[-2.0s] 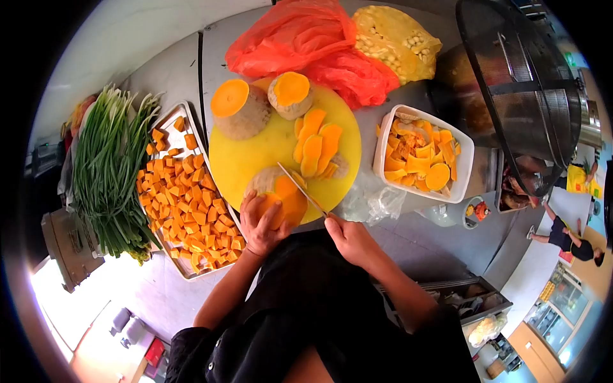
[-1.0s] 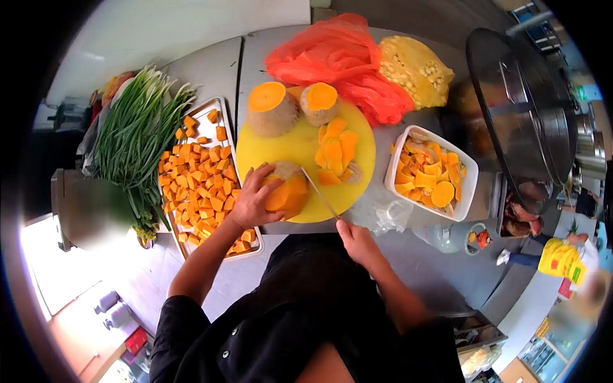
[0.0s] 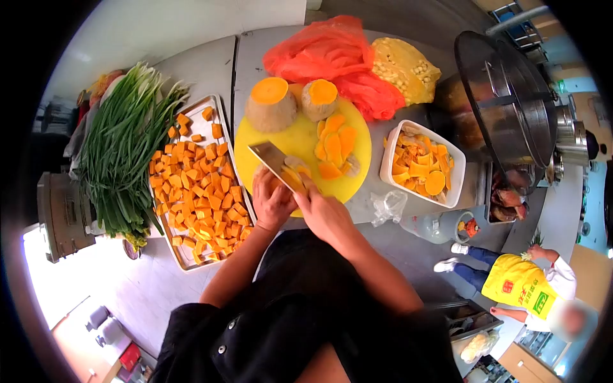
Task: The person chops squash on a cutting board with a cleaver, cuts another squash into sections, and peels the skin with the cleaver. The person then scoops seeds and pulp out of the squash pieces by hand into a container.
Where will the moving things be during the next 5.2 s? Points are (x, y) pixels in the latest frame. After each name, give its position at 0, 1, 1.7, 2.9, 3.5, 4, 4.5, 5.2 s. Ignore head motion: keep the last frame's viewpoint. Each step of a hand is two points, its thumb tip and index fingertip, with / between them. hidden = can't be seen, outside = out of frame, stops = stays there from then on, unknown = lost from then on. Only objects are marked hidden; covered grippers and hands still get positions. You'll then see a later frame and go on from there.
steel cleaver: (279, 167) (301, 155) (323, 176) (296, 164) (307, 155) (316, 175) (304, 180) (309, 170)
left hand: (294, 189)/(289, 181) (291, 195)/(292, 182) (291, 195)/(285, 159) (292, 188)/(290, 173) (292, 189)/(291, 173) (291, 194)/(279, 174) stops
right hand: (297, 192)/(309, 189) (318, 175)/(319, 193) (340, 197)/(338, 210) (317, 191)/(324, 196) (321, 176)/(326, 195) (334, 193)/(335, 215) (323, 208)/(321, 214) (318, 195)/(317, 217)

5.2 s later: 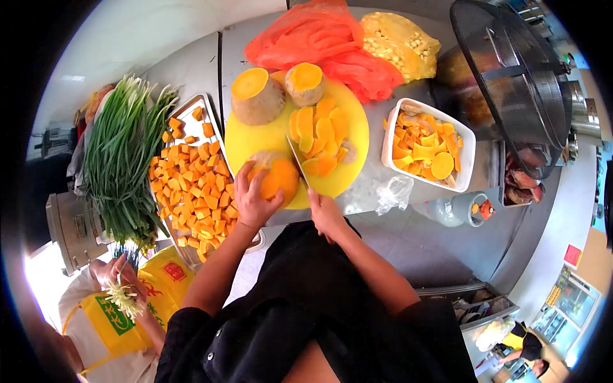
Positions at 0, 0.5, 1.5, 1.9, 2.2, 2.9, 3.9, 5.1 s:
steel cleaver: (298, 163) (285, 176) (283, 167) (278, 147) (297, 166) (306, 149) (257, 171) (272, 160)
left hand: (277, 188)/(266, 170) (283, 194)/(273, 174) (283, 192)/(274, 175) (284, 192)/(276, 175) (282, 193)/(275, 175) (279, 194)/(271, 173) (282, 192)/(269, 174) (276, 203)/(269, 183)
right hand: (309, 188)/(311, 211) (310, 212)/(319, 202) (305, 196)/(312, 195) (298, 172)/(304, 179) (319, 192)/(320, 198) (324, 173)/(320, 195) (283, 198)/(299, 184) (289, 186)/(295, 186)

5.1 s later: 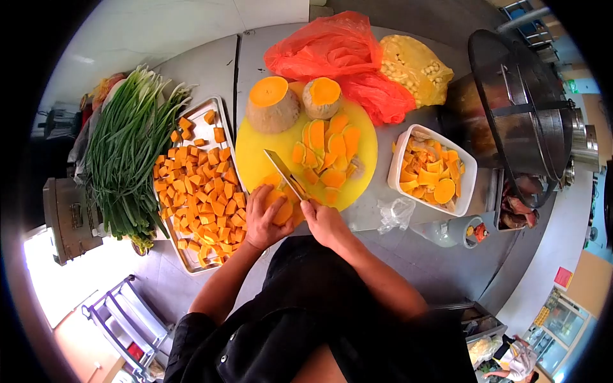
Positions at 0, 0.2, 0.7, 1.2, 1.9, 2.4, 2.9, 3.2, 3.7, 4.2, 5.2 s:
steel cleaver: (286, 175) (298, 170) (300, 179) (312, 170) (283, 205) (273, 168) (285, 158) (289, 187) (280, 170) (290, 179) (295, 190)
large round squash piece: (283, 199) (282, 198) (286, 200) (285, 193) (273, 189) (274, 188) (277, 191) (263, 194) (267, 191) (267, 191) (268, 184)
left hand: (288, 217)/(284, 198) (288, 213)/(283, 195) (289, 217)/(283, 199) (281, 211)/(286, 190) (290, 203)/(283, 191) (286, 202)/(283, 190) (285, 204)/(283, 191) (266, 208)/(263, 191) (270, 204)/(266, 189) (270, 202)/(266, 187) (277, 201)/(253, 171)
right hand: (303, 203)/(306, 202) (312, 189)/(313, 198) (317, 197)/(317, 205) (326, 198)/(322, 204) (307, 242)/(327, 220) (295, 193)/(307, 195) (304, 175)/(316, 192) (310, 212)/(314, 215) (297, 191)/(298, 205) (312, 196)/(320, 214) (312, 227)/(316, 217)

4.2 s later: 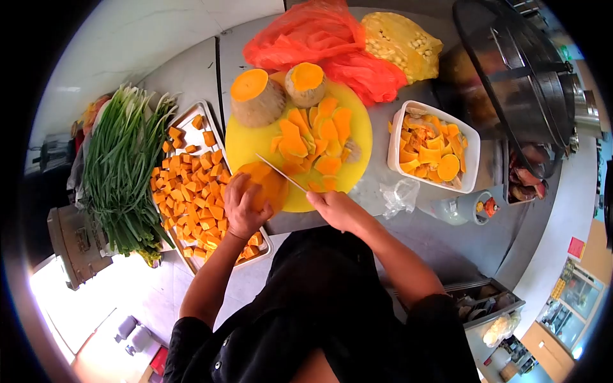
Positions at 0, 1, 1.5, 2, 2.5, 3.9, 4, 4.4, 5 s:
steel cleaver: (282, 173) (287, 184) (284, 209) (278, 159) (308, 153) (297, 190) (299, 189) (301, 179) (312, 169)
large round squash piece: (260, 189) (258, 183) (285, 186) (272, 190) (283, 183) (279, 192) (279, 192) (278, 193) (279, 187)
left hand: (264, 200)/(258, 185) (272, 198)/(242, 170) (287, 212)/(290, 198) (285, 208)/(286, 195) (301, 194)/(279, 163) (285, 203)/(246, 198) (285, 204)/(246, 198) (283, 206)/(246, 196) (280, 205)/(257, 182)
right hand: (306, 188)/(318, 206) (309, 221)/(313, 209) (303, 252)/(324, 226) (297, 197)/(317, 181) (329, 192)/(331, 190) (324, 223)/(328, 208) (326, 222)/(329, 208) (325, 207)/(322, 205) (336, 193)/(332, 207)

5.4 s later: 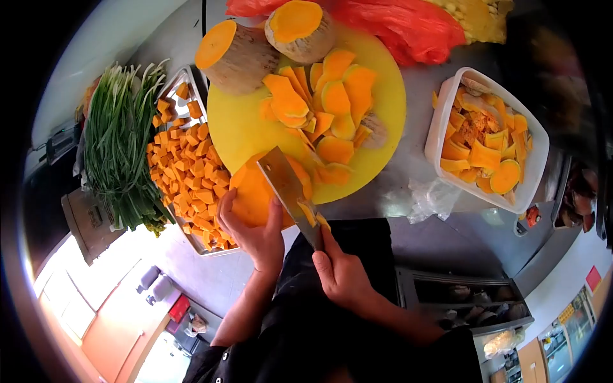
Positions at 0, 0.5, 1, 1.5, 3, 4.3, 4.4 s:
steel cleaver: (290, 193) (297, 168) (310, 173) (297, 161) (300, 154) (384, 187) (377, 189)
large round squash piece: (267, 191) (269, 190) (264, 186) (258, 185) (227, 165) stops
left hand: (268, 201)/(232, 192) (274, 202)/(233, 193) (270, 206)/(240, 187) (250, 223)/(250, 200) (310, 248)/(320, 212) (331, 208)/(352, 186) (324, 210)/(344, 185)
right hand: (314, 255)/(325, 226) (319, 224)/(323, 205) (333, 220)/(327, 226) (322, 212)/(322, 197) (333, 217)/(364, 199) (359, 223)/(373, 205) (352, 222)/(368, 207)

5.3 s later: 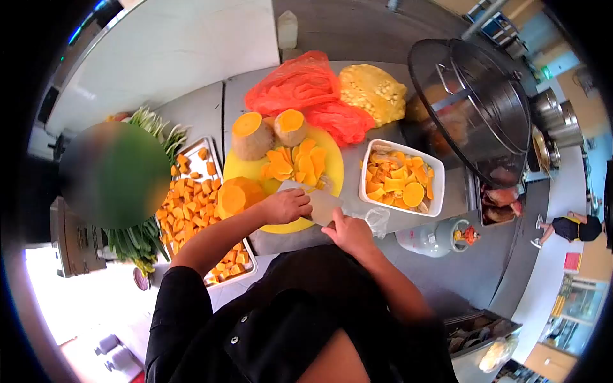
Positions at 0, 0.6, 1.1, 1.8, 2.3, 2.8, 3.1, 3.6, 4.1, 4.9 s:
steel cleaver: (312, 202) (318, 206) (321, 201) (325, 194) (327, 174) (345, 175) (317, 181) (318, 199) (387, 206) (416, 210)
pile of squash peels: (298, 163) (298, 163) (298, 163) (298, 163) (298, 163) (294, 168) (294, 168) (298, 166) (412, 172) (428, 173)

